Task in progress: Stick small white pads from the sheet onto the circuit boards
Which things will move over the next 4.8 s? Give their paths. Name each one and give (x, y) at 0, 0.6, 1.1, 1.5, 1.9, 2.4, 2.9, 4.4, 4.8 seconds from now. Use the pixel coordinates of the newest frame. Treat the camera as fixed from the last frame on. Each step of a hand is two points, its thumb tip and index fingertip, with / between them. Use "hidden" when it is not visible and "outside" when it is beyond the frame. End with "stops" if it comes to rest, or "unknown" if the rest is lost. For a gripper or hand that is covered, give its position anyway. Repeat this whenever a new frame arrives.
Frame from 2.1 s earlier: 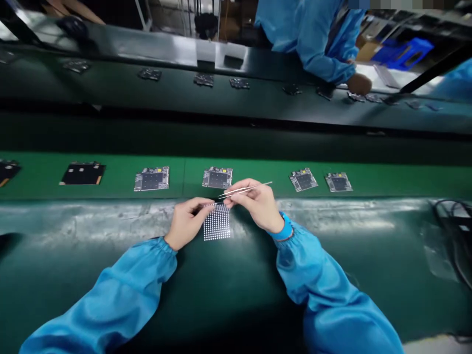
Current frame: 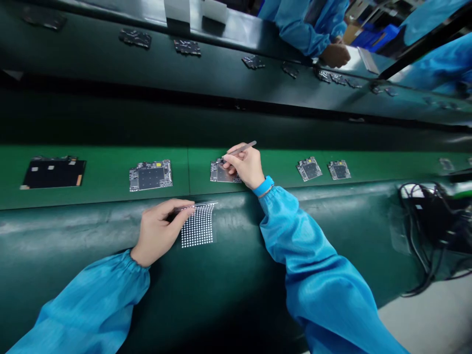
metal tweezers: (239, 150) (248, 152) (218, 183) (218, 185) (216, 181) (199, 146) (205, 149) (211, 160) (195, 158)
sheet of small white pads: (198, 225) (199, 225) (198, 224) (197, 224) (197, 223) (197, 225) (197, 224) (198, 224) (185, 236)
left hand: (192, 208)/(192, 204) (192, 209)/(192, 204) (191, 207)/(193, 204) (192, 207)/(194, 204) (191, 207)/(194, 204) (194, 207)/(196, 204) (193, 207)/(195, 204) (193, 207)/(194, 203) (171, 226)/(173, 219)
right hand: (223, 155)/(229, 153) (231, 156)/(237, 155) (206, 190)/(212, 185) (199, 196)/(207, 192) (200, 187)/(206, 184) (182, 155)/(189, 152) (189, 158)/(195, 154) (213, 172)/(205, 169) (179, 181)/(177, 167)

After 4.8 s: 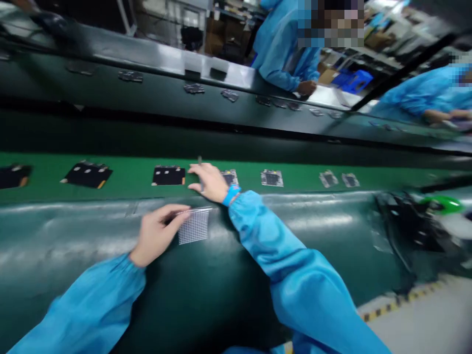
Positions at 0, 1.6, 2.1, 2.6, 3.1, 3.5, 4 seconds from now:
metal tweezers: (201, 167) (154, 145) (203, 165) (252, 184) (225, 188) stops
sheet of small white pads: (194, 225) hidden hidden hidden (204, 218) stops
circuit board with black back: (88, 175) (137, 162) (143, 169) (149, 176) stops
right hand: (187, 185)/(186, 174) (124, 163)/(127, 148) unknown

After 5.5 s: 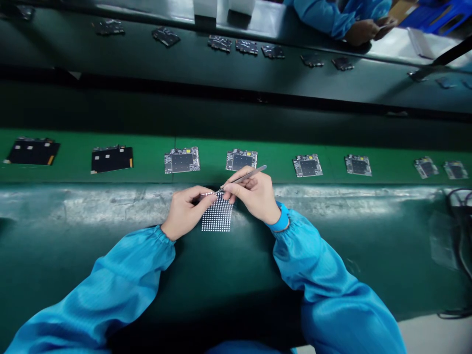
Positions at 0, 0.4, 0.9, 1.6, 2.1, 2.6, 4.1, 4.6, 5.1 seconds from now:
metal tweezers: (241, 179) (241, 180) (238, 183) (241, 181) (285, 154) (291, 147) (243, 176) (238, 178) (267, 148)
right hand: (223, 185)/(231, 183) (222, 186)/(229, 185) (221, 188)/(228, 186) (222, 186)/(229, 185) (265, 154)/(269, 157) (274, 146)/(279, 149) (224, 184)/(230, 182) (219, 186)/(224, 184) (248, 150)/(253, 153)

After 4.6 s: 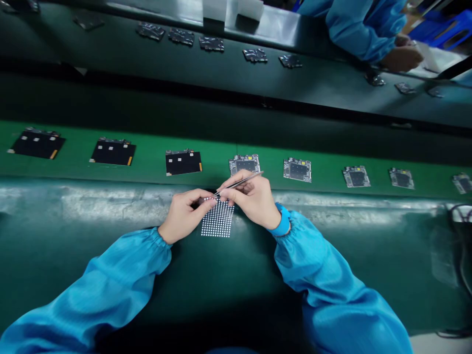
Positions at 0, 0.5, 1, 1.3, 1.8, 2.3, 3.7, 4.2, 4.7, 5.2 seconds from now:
metal tweezers: (239, 183) (269, 154) (272, 152) (276, 153) (283, 156) (289, 156) (250, 183) (266, 164) (253, 151) (226, 137)
circuit board with black back: (184, 162) (184, 162) (184, 162) (184, 162) (184, 162) (184, 162) (184, 162) (241, 167) (248, 157) (268, 170)
circuit board with black back: (113, 151) (113, 151) (113, 151) (113, 151) (113, 151) (113, 151) (113, 151) (113, 151) (113, 151) (200, 152)
right hand: (219, 190)/(224, 188) (250, 156)/(255, 158) (257, 154)/(262, 155) (260, 155)/(265, 155) (268, 157)/(271, 157) (274, 158)/(277, 159) (236, 185)/(227, 175) (252, 177)/(254, 162) (233, 170)/(239, 150) (201, 157)/(204, 141)

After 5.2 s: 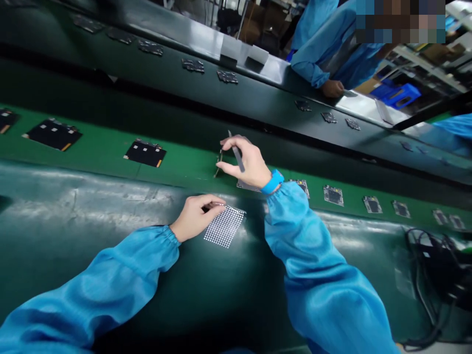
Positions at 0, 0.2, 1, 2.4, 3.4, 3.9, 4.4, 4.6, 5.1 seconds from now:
metal tweezers: (237, 152) (231, 154) (246, 198) (289, 176) (269, 188) (248, 196) stops
circuit board with black back: (219, 162) (277, 184) stops
right hand: (214, 167)/(218, 153) (218, 156)/(212, 147) (237, 198)/(234, 198) (279, 171)/(282, 175) (261, 187)/(263, 186) (234, 199)/(236, 198) stops

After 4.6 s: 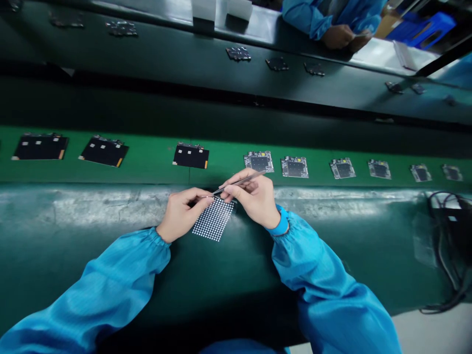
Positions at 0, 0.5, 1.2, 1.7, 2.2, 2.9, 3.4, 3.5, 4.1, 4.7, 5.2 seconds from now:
metal tweezers: (239, 183) (237, 185) (282, 156) (296, 154) (300, 156) (285, 154) (263, 145) (237, 144) (207, 134) (249, 163) (243, 203)
circuit board with black back: (191, 156) (191, 156) (191, 156) (191, 156) (191, 156) (191, 156) (236, 153) (230, 153) (235, 156) (239, 160) (239, 160)
circuit board with black back: (104, 151) (104, 151) (104, 151) (104, 151) (104, 151) (104, 151) (104, 151) (104, 151) (178, 151) (207, 155) (207, 155)
right hand: (223, 187)/(227, 186) (220, 189)/(225, 188) (269, 155)/(271, 157) (282, 149)/(285, 153) (287, 154)/(290, 155) (275, 152)/(272, 148) (239, 160)/(245, 143) (218, 162)/(224, 145) (186, 154)/(189, 136) (238, 156)/(230, 156) (222, 206)/(226, 196)

